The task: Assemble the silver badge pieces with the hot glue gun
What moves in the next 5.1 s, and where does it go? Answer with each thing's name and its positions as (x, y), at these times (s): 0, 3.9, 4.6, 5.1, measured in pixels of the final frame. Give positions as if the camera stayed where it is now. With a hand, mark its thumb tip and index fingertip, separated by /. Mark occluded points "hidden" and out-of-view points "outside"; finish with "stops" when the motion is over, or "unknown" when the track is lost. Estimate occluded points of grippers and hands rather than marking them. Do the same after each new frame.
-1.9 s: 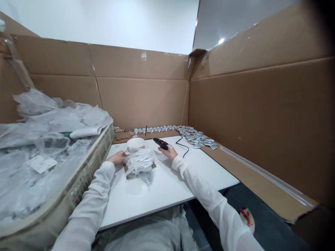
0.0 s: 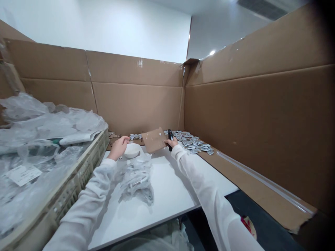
black and orange hot glue gun: (171, 137) (168, 143) (155, 142) (149, 146)
small brown cardboard sheet: (154, 139) (162, 149) stops
silver badge piece: hidden (156, 160) (146, 150) (144, 152)
left hand: (126, 141)/(130, 139) (156, 161)/(156, 159) (142, 151)/(145, 146) (143, 153)/(142, 146)
right hand: (165, 140)/(167, 140) (163, 143)/(163, 144) (150, 144)/(150, 146) (146, 151)/(147, 150)

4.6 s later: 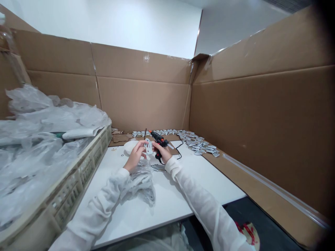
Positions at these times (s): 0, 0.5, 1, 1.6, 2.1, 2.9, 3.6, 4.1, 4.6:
black and orange hot glue gun: (159, 140) (153, 144) (154, 145) (153, 147) (153, 147) (155, 145) (157, 143) (154, 147) (154, 147)
silver badge piece: (149, 147) (147, 149) (138, 143) (137, 143) (138, 143) (134, 140) (140, 148) stops
left hand: (145, 148)/(148, 144) (145, 150)/(145, 144) (140, 144)/(138, 142) (141, 144)/(138, 142) (142, 143)/(139, 142) (136, 141)/(134, 141) (142, 144)/(141, 146) stops
right hand: (154, 142)/(153, 144) (149, 149)/(150, 147) (150, 145)/(151, 149) (149, 146)/(150, 152) (150, 146)/(151, 152) (152, 144)/(154, 151) (158, 141)/(154, 149) (154, 145)/(153, 154) (153, 145)/(155, 155)

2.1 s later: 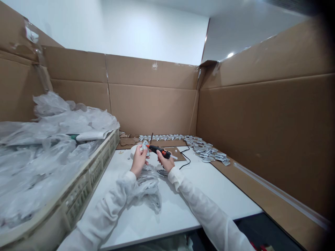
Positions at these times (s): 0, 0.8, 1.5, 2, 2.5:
right hand: (157, 150)/(157, 157) (159, 148)/(161, 156) (164, 146)/(160, 154) (160, 149)/(160, 159) (160, 149)/(161, 160)

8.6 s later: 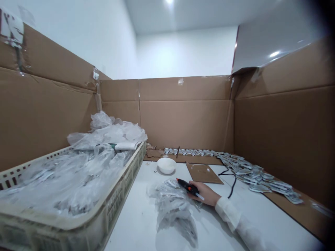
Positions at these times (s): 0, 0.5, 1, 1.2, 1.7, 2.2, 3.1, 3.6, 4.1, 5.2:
black and orange hot glue gun: (188, 188) (189, 188) (196, 175) (198, 171) (197, 169) (192, 168) (195, 166) (196, 166) (197, 165) (187, 170)
silver badge piece: hidden hidden hidden (195, 183) (192, 181) (184, 175) (184, 174) (185, 173) (184, 171) (173, 166)
right hand: (189, 195)/(189, 191) (189, 196)/(189, 191) (192, 181)/(191, 180) (195, 178)/(195, 175) (191, 173)/(195, 174) (184, 169)/(188, 171) (187, 168)/(188, 171) (187, 167)/(188, 170) (188, 166)/(188, 168) (187, 167)/(186, 178)

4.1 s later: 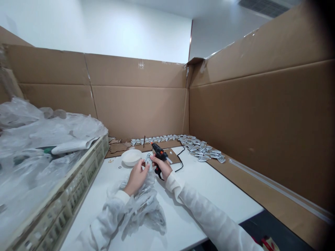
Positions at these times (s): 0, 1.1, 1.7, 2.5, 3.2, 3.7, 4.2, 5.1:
black and orange hot glue gun: (160, 153) (151, 159) (153, 158) (156, 156) (161, 153) (160, 157) (157, 160) (156, 160)
silver badge piece: (148, 162) (137, 159) (139, 158) (134, 157) (141, 160) (143, 165) stops
left hand: (149, 164)/(147, 165) (141, 158)/(140, 163) (142, 159)/(141, 164) (139, 160)/(138, 164) (144, 163)/(143, 166) stops
right hand: (151, 156)/(152, 158) (150, 157)/(151, 167) (151, 156)/(154, 169) (152, 155)/(156, 165) (158, 150)/(157, 158) (160, 152)/(158, 162) (157, 155)/(158, 168) (157, 156)/(160, 169)

